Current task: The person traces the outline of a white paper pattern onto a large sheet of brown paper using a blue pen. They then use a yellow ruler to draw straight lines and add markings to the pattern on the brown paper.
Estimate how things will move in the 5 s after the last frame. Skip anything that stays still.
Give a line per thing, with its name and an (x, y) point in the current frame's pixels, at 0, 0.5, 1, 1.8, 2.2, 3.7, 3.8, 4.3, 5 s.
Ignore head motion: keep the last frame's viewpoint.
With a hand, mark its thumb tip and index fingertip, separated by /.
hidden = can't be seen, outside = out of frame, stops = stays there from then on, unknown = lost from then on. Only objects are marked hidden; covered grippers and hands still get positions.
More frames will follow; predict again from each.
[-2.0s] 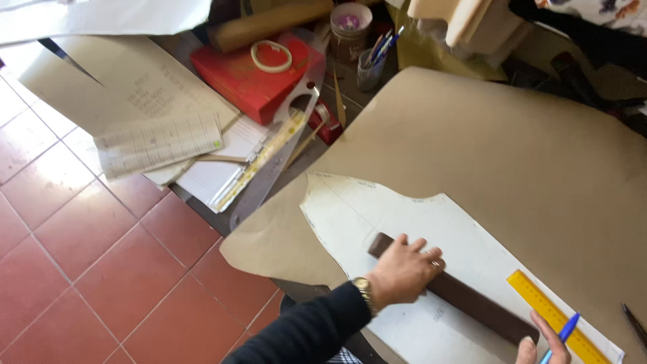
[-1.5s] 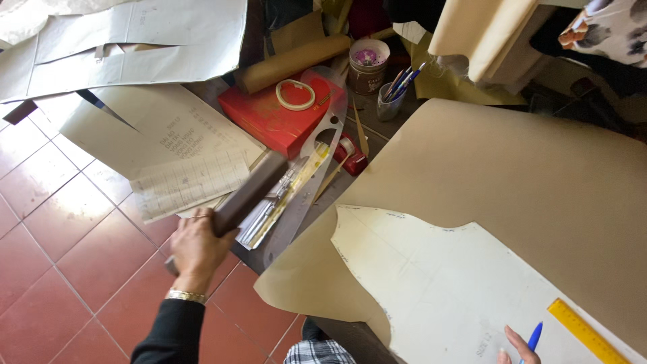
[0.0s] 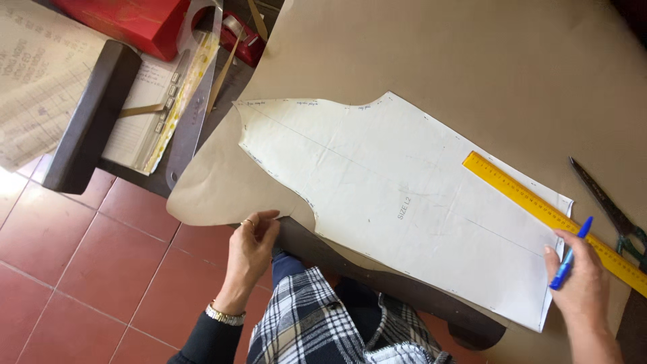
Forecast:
blue pen: (571, 253) (575, 244) (570, 236) (567, 237) (569, 241) (498, 130) stops
left hand: (276, 224)/(279, 216) (314, 238)/(309, 224) (316, 241)/(312, 228) (396, 224)/(397, 197) (413, 196)/(437, 149) (414, 178)/(448, 139) (415, 176)/(448, 139) stops
right hand: (544, 252)/(555, 233) (563, 253)/(561, 227) (570, 245)/(562, 218) (569, 245)/(558, 221) (566, 250)/(560, 224) (473, 128)/(471, 129) stops

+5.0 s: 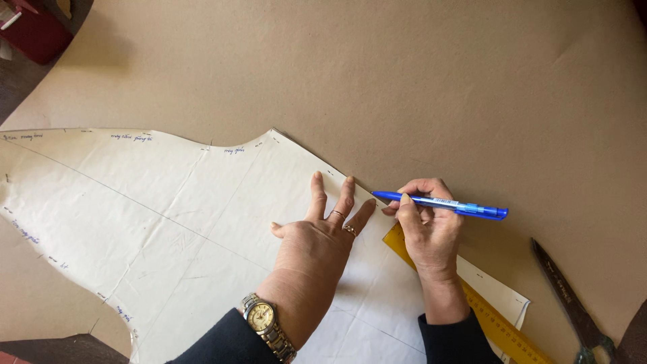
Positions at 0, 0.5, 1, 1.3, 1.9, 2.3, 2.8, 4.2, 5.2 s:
blue pen: (441, 204) (453, 209) (455, 214) outside outside outside outside hidden (268, 207)
yellow ruler: (477, 308) (477, 308) (477, 308) (477, 308) (477, 308) (477, 308) (477, 308) hidden (226, 292)
left hand: (316, 254)/(372, 202) (314, 279)/(364, 228) (283, 362)/(323, 297) outside/(323, 299) outside/(319, 313) outside/(322, 310) outside/(321, 313) (297, 308)/(322, 264) (274, 329)/(338, 262)
right hand: (404, 197)/(401, 196) (416, 198)/(415, 196) (420, 195)/(421, 196) (399, 346)/outside outside outside outside unknown

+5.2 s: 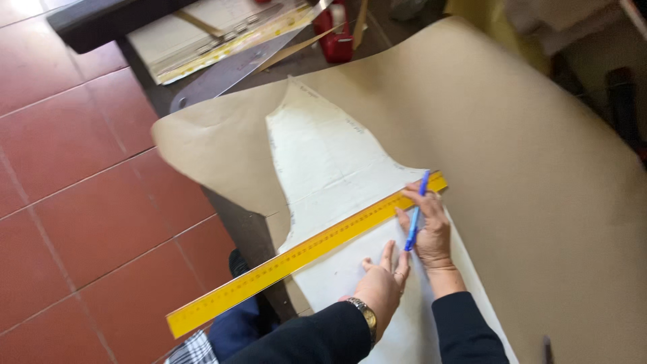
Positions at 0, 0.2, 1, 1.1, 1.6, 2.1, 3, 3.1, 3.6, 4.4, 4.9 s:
yellow ruler: (311, 252) (318, 250) (308, 252) (309, 252) (312, 250) (323, 247) (327, 245) (327, 245) (325, 247) (315, 253) (319, 252)
left hand: (344, 295)/(405, 277) (383, 291)/(396, 267) (247, 301)/(253, 270) (248, 299)/(254, 269) (276, 292)/(275, 265) (344, 259)/(353, 233) (348, 253)/(355, 232) (348, 253)/(355, 232) (349, 254)/(356, 231) (348, 254)/(357, 231) (353, 262)/(356, 234)
right hand: (399, 209)/(404, 192) (401, 206)/(411, 189) (404, 204)/(420, 185) (404, 205)/(420, 185) stops

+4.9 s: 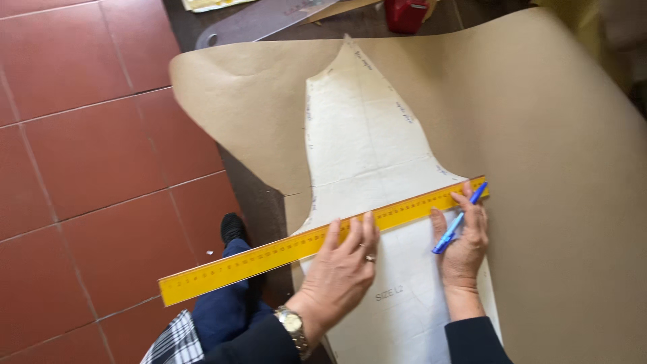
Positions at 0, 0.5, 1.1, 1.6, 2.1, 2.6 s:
blue pen: (460, 217) (458, 217) (365, 224) (332, 218) (330, 216) (534, 179)
yellow ruler: (327, 240) (334, 235) (340, 229) (345, 232) (344, 232) (322, 240)
left hand: (365, 261)/(374, 231) (366, 266)/(372, 232) (369, 267)/(377, 246) (372, 263)/(377, 240) (373, 261)/(376, 235) (385, 255)/(391, 227)
right hand: (436, 208)/(453, 195) (434, 209)/(452, 196) (339, 227)/(324, 217) (303, 229)/(298, 227) (306, 228)/(299, 226) (500, 173)/(499, 170)

